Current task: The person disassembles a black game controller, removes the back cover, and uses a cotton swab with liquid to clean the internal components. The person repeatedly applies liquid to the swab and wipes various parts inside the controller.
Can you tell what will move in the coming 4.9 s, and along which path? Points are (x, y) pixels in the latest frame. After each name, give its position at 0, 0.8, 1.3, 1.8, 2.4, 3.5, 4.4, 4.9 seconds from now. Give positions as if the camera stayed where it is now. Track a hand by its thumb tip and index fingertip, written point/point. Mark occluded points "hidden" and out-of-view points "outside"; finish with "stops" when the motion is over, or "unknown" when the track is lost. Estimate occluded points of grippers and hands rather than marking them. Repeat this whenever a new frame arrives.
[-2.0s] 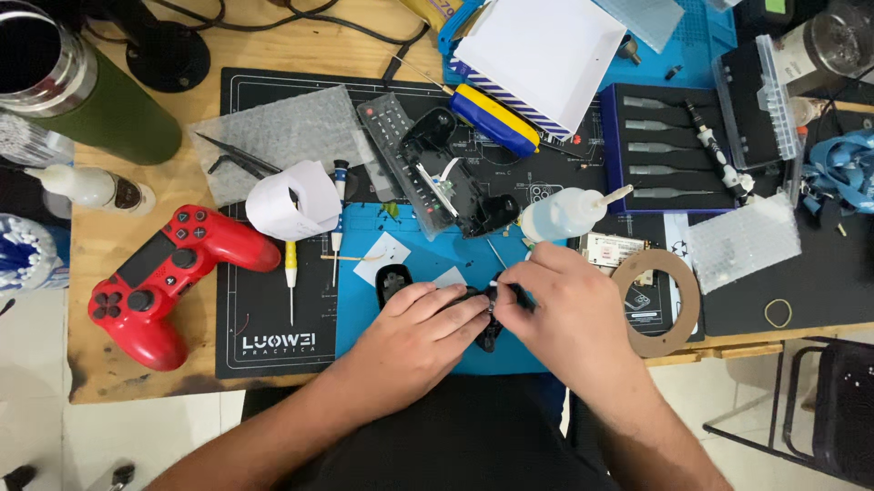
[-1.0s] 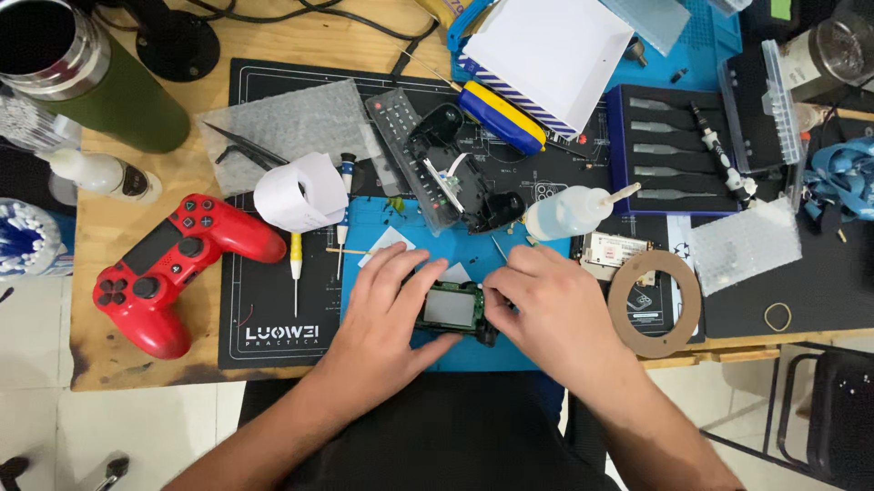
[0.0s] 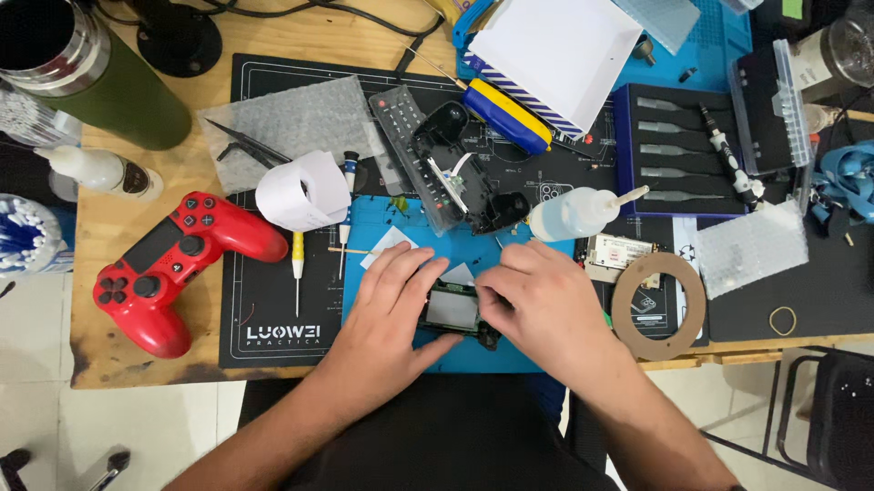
blue-stemmed cotton swab: hidden hidden hidden hidden hidden (553, 300) (539, 301) (532, 306)
left hand: (461, 335)/(444, 265) (461, 335)/(446, 264) (462, 335)/(444, 263) (461, 333)/(442, 262) (462, 335)/(442, 261) (471, 357)/(469, 277) (495, 351)/(514, 275) (496, 348)/(516, 271)
right hand: (487, 279)/(493, 297) (510, 277)/(517, 294) (501, 283)/(512, 296) (505, 276)/(509, 291) (502, 279)/(511, 295) (555, 303)/(552, 297) (537, 301)/(537, 304) (531, 304)/(531, 313)

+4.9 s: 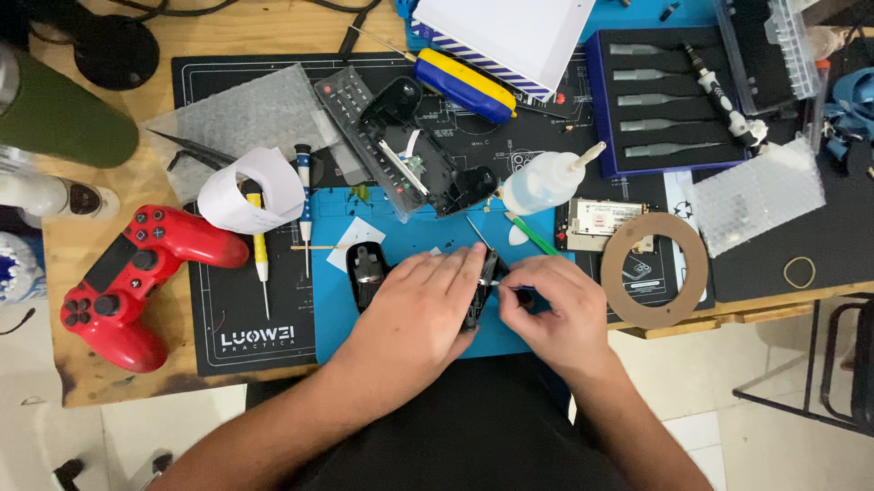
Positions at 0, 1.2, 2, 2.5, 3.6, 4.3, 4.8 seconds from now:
blue-stemmed cotton swab: (505, 284) (504, 292) (495, 311) (495, 315) (494, 317) (500, 301) (500, 300)
right hand: (504, 282)/(504, 291) (501, 286)/(502, 292) (495, 308)/(492, 317) (495, 311)/(492, 320) (491, 312)/(493, 321) (499, 299)/(501, 308) (496, 298)/(500, 310)

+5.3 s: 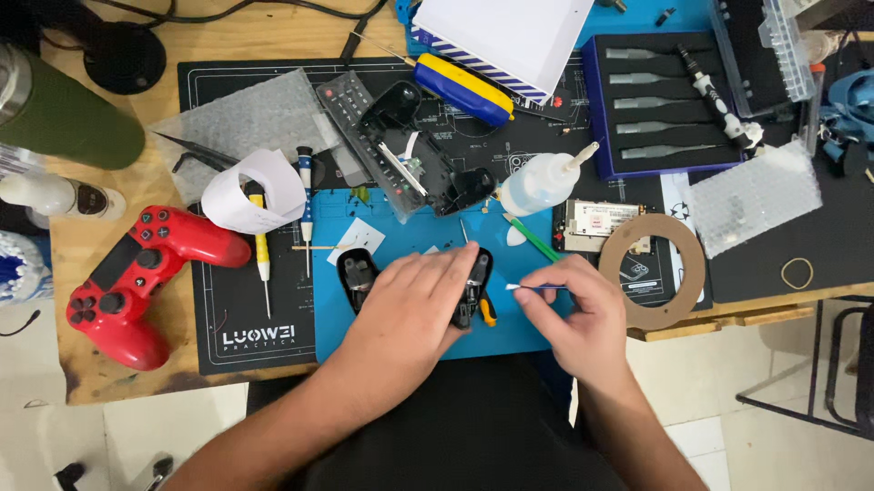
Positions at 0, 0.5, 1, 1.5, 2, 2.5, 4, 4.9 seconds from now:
blue-stemmed cotton swab: (533, 286) (539, 300) (491, 327) (459, 316) (454, 304) (451, 315) (427, 327) (506, 335)
translucent squeeze bottle: (539, 183) (539, 183) (539, 183) (537, 184) (656, 306) (684, 327) (548, 267) (546, 265)
left hand: (465, 333)/(475, 249) (501, 333)/(493, 268) (489, 329)/(497, 324) (451, 311)/(463, 307) (453, 317)/(461, 311) (452, 326)/(459, 321) (427, 329)/(432, 325) (428, 357)/(401, 311)
right hand: (519, 288)/(522, 284) (540, 299)/(523, 300) (503, 322)/(498, 335) (509, 211)/(556, 158) (652, 355)/(683, 257) (688, 374)/(743, 291) (525, 287)/(558, 245) (505, 353)/(502, 332)

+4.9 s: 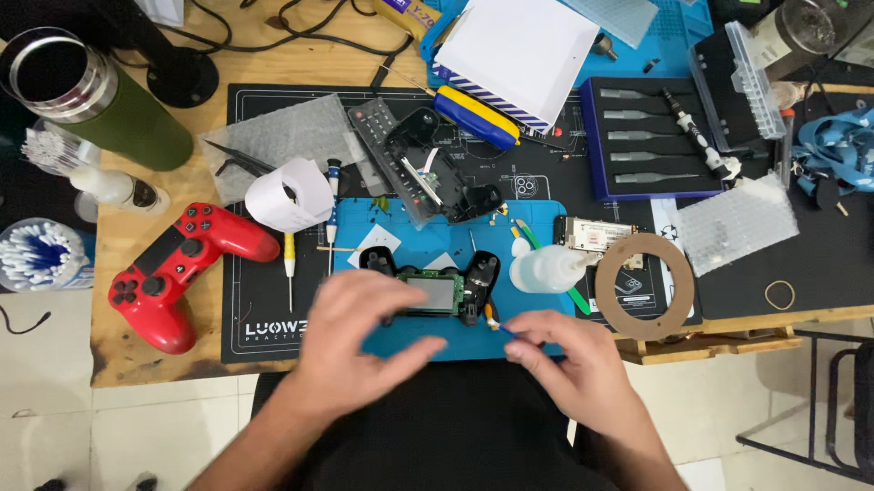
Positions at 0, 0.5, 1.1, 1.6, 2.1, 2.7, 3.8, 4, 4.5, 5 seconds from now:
blue-stemmed cotton swab: (512, 333) (451, 310) (411, 262) (410, 267) (408, 258) (413, 265) (410, 256) (409, 244) (408, 248) (400, 243)
left hand: (443, 343)/(421, 300) (416, 332)/(370, 243) (408, 322)/(376, 240) (408, 319)/(376, 240) (409, 319)/(377, 242) (410, 319)/(373, 239) (410, 319)/(373, 239) (409, 319)/(374, 239) (405, 319)/(355, 237) (404, 322)/(347, 237)
right hand: (511, 349)/(509, 331) (464, 322)/(446, 304) (414, 262)/(403, 263) (414, 259)/(407, 267) (413, 251)/(407, 261) (417, 255)/(411, 269) (412, 249)/(404, 257) (411, 240)/(404, 247) (411, 246)/(402, 247) (400, 240)/(391, 239)

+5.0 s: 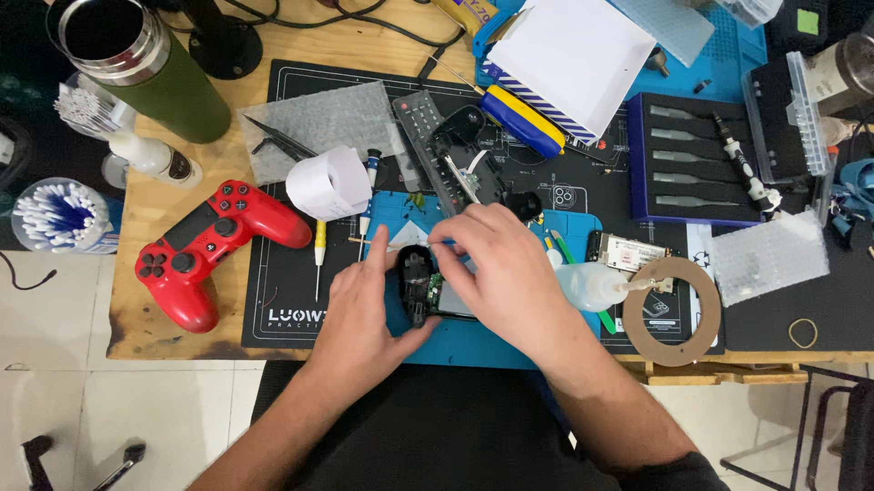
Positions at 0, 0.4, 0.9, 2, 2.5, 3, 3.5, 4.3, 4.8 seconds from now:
opened black game controller: (455, 292) (450, 293) (449, 292) (438, 287) (437, 288) (436, 291) (431, 291) stops
blue-stemmed cotton swab: (441, 244) (417, 280) hidden (402, 283) (410, 303) (406, 297) (403, 305) (404, 307) (407, 313)
left hand: (429, 322)/(381, 230) (441, 335)/(397, 247) (437, 328)/(395, 249) (434, 330)/(404, 236) (428, 330)/(406, 238) (433, 332)/(404, 237) (438, 332)/(407, 233) (434, 332)/(406, 232) (429, 334)/(406, 235)
right hand: (442, 241)/(432, 239) (416, 272)/(415, 280) (400, 280)/(414, 297) (407, 270)/(409, 287) (411, 290)/(420, 306) (409, 286)/(411, 295) (401, 294)/(409, 303) (403, 299)/(412, 306) (407, 303)/(417, 312)

